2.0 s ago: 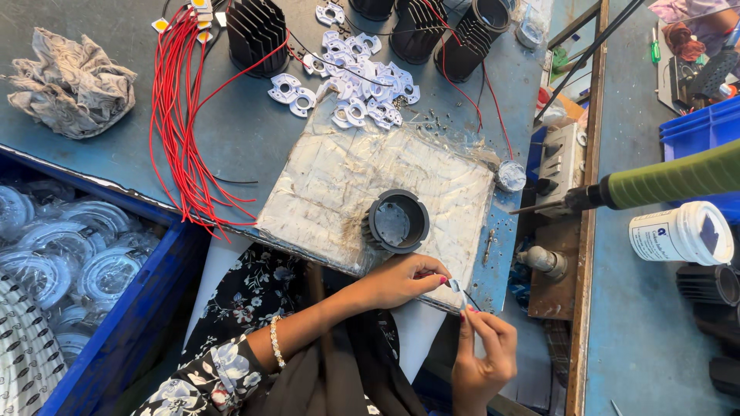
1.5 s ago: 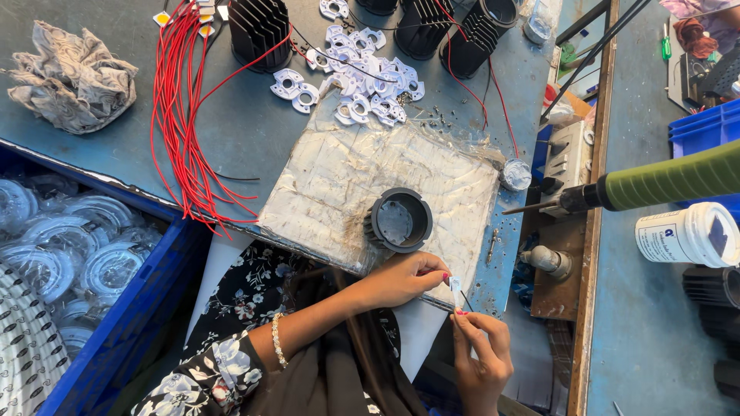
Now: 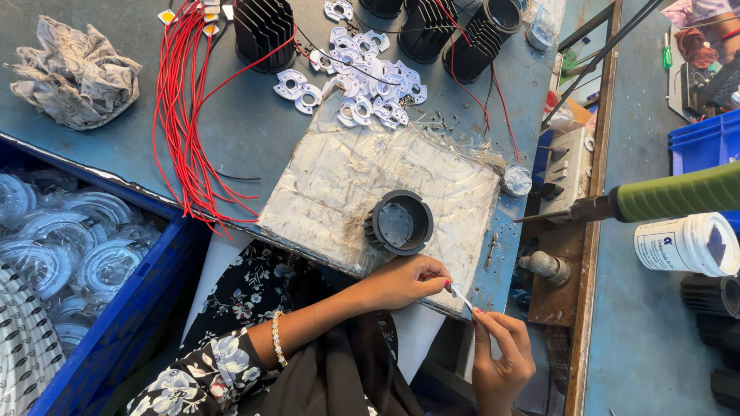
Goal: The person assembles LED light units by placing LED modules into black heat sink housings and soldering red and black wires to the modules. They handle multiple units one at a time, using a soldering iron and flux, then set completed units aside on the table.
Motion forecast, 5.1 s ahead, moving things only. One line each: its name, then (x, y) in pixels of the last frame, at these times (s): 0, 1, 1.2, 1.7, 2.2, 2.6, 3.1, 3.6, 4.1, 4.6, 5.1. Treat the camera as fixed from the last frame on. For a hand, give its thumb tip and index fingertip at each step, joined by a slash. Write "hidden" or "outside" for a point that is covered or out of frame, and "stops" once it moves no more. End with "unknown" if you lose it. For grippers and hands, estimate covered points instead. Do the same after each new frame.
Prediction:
LED module with red and black wires: (452, 287) (454, 286) (454, 289) (453, 289) (447, 295) (446, 294) (455, 284) (408, 231) (378, 216) stops
thin white applicator stick: (464, 299) (464, 305) (466, 306) (533, 237) hidden hidden hidden hidden hidden hidden hidden
left hand: (448, 285)/(447, 287) (447, 284)/(446, 287) (446, 284)/(445, 288) (443, 285)/(444, 290) (434, 291)/(439, 293) (434, 290)/(440, 294) (427, 283)/(441, 278) (380, 213)/(384, 212) (362, 190)/(357, 186) (361, 265)/(354, 236) (376, 254)/(393, 187)
right hand: (476, 319)/(480, 311) (471, 329)/(477, 321) (476, 326)/(481, 319) (544, 250)/(545, 246) (527, 195)/(525, 191) (490, 274)/(481, 264) (470, 325)/(464, 280) (433, 269)/(417, 234) (414, 250)/(384, 221) (409, 242)/(383, 220) (408, 245)/(385, 220)

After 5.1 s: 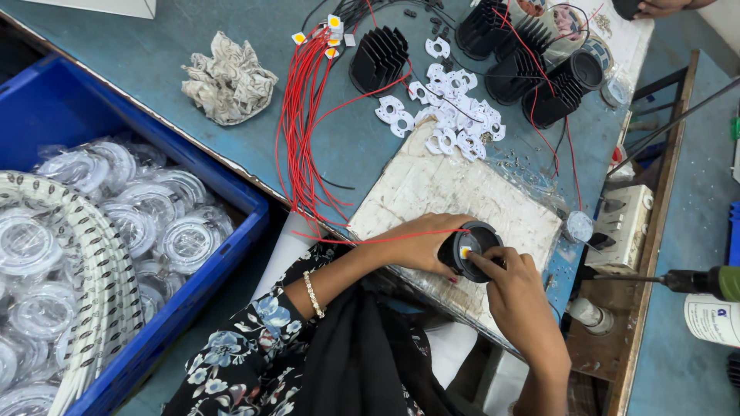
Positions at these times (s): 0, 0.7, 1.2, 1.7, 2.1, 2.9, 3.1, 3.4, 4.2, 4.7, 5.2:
black heat sink housing: (471, 251) (478, 267) (478, 267) (478, 267) (478, 267) (478, 267) (478, 267) (478, 267) (474, 270) (472, 272) (467, 276)
LED module with red and black wires: (466, 252) (472, 268) (472, 268) (472, 268) (472, 268) (472, 268) (472, 268) (472, 268) (468, 271) (466, 273) (461, 277)
white plastic LED holder: hidden hidden hidden (394, 117) (423, 201) (496, 334) (500, 321) (496, 307) (465, 274) (463, 274) (458, 278)
left hand: (452, 283)/(477, 223) (441, 314)/(446, 238) (383, 165)/(386, 148) (392, 133)/(388, 126) (393, 203)/(394, 200) (480, 346)/(468, 339) (483, 335)/(464, 332) (482, 318)/(473, 315) (436, 296)/(470, 226) (451, 303)/(479, 226) (444, 307)/(471, 229)
right hand: (492, 281)/(471, 254) (372, 294)/(373, 289) (365, 285)/(368, 280) (384, 321)/(383, 319) (390, 352)/(386, 339) (471, 348)/(516, 316) (477, 338)/(523, 312) (480, 329)/(514, 291) (414, 364)/(410, 337) (361, 284)/(363, 284) (399, 338)/(395, 328)

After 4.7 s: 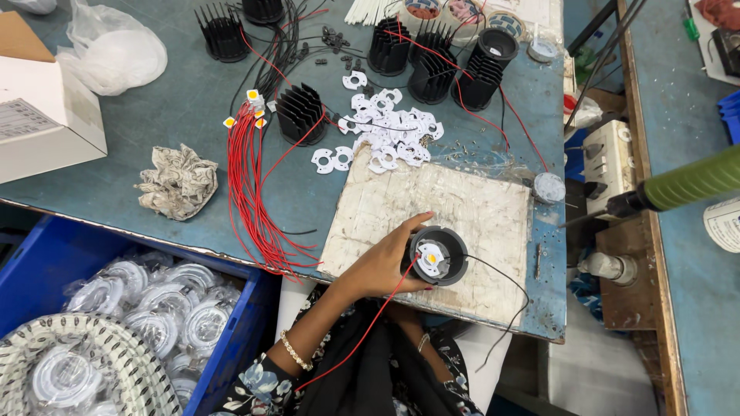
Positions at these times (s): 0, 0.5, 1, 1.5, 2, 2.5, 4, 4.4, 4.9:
black heat sink housing: (436, 257) (434, 262) (430, 290) (426, 296) stops
LED module with red and black wires: (431, 259) (429, 264) (425, 290) (422, 291) (425, 289) (424, 290) hidden hidden (427, 289)
white plastic LED holder: (430, 261) (428, 266) (423, 292) stops
left hand: (430, 291)/(428, 214) (427, 297)/(423, 218) (404, 311)/(418, 236) (420, 291)/(433, 286) (428, 285)/(438, 272) (417, 294)/(439, 276) (427, 284)/(434, 278) (424, 284)/(434, 277) (417, 290)/(436, 274)
right hand: (373, 304)/(376, 304) (405, 340)/(400, 333) (416, 322)/(434, 275) (420, 324)/(431, 276) (418, 320)/(433, 275) (419, 322)/(432, 280) (420, 319)/(435, 272) stops

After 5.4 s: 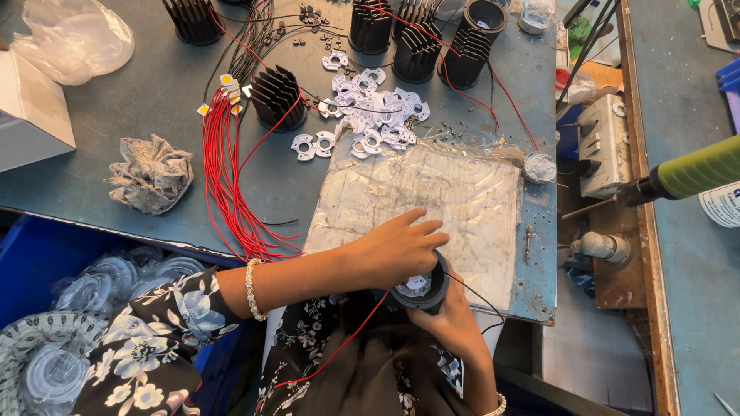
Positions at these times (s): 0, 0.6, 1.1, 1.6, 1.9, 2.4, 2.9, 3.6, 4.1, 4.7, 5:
right hand: (408, 307)/(424, 259) (407, 308)/(426, 259) (407, 309)/(424, 261) (402, 308)/(427, 256) (397, 300)/(427, 252) (423, 310)/(419, 248) (424, 310)/(420, 246) (423, 310)/(422, 247) (510, 330)/(488, 298) (448, 143)/(448, 137) (450, 139)/(451, 136)

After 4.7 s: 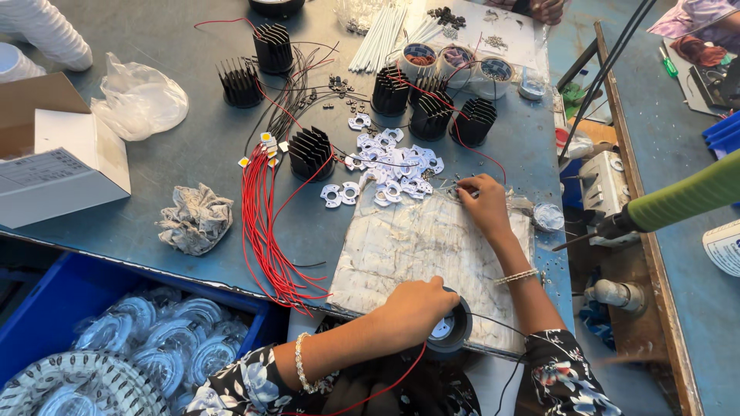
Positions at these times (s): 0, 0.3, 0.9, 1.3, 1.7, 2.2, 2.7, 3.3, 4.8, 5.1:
green electric screwdriver: (676, 200) (676, 200) (676, 200) (676, 200) (676, 200) (676, 200) (735, 208) (635, 278) (538, 302) (611, 324)
small screw: hidden hidden (490, 230) (528, 257) (565, 253) (564, 259) (543, 269) (488, 324) hidden hidden
right hand: (459, 190)/(458, 185) (460, 186)/(461, 184) (497, 233)/(491, 221) (528, 260)/(525, 257) (562, 256)/(562, 250) (565, 264)/(571, 261) (704, 270)/(693, 195) outside/(679, 236) (667, 353)/(532, 293) outside/(613, 301)

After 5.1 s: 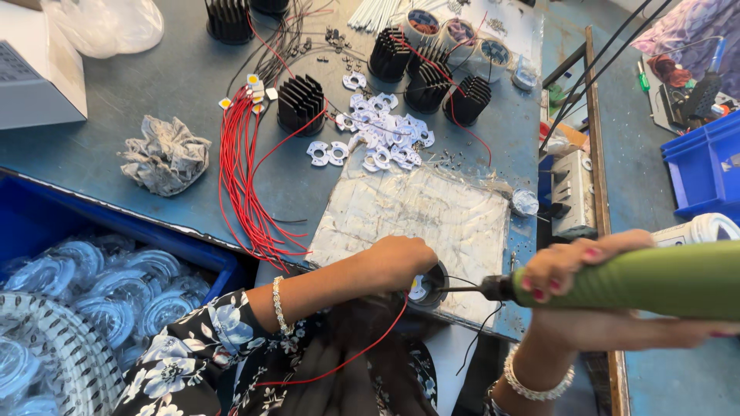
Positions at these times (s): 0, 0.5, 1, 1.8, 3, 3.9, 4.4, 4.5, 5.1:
black heat sink housing: (424, 285) (429, 259) (429, 259) (429, 259) (429, 259) (362, 183) (293, 173) (295, 170) (361, 183)
LED module with red and black wires: hidden (424, 262) (424, 262) (424, 262) (424, 262) (362, 192) (299, 183) (303, 180) (362, 190)
white plastic LED holder: (417, 289) (424, 263) (424, 263) (424, 263) (424, 263) (361, 192) (297, 182) (300, 179) (360, 187)
green electric screwdriver: (630, 281) (664, 318) (664, 306) (677, 299) (649, 300) (647, 320) (638, 303) (638, 297) (645, 207)
left hand: (408, 284)/(419, 271) (436, 227)/(442, 227) (442, 156)/(438, 153) (409, 201)/(406, 196) (390, 209)/(396, 201) (376, 222)/(345, 150) (316, 213)/(270, 137) (318, 211)/(272, 136) (375, 215)/(342, 153)
right hand: (727, 344)/(593, 277) outside/(663, 308) outside/(639, 296) outside/(623, 290) (733, 345)/(603, 296) (722, 365)/(614, 319) (715, 344)/(615, 305) (716, 337)/(625, 305) (569, 277)/(540, 282)

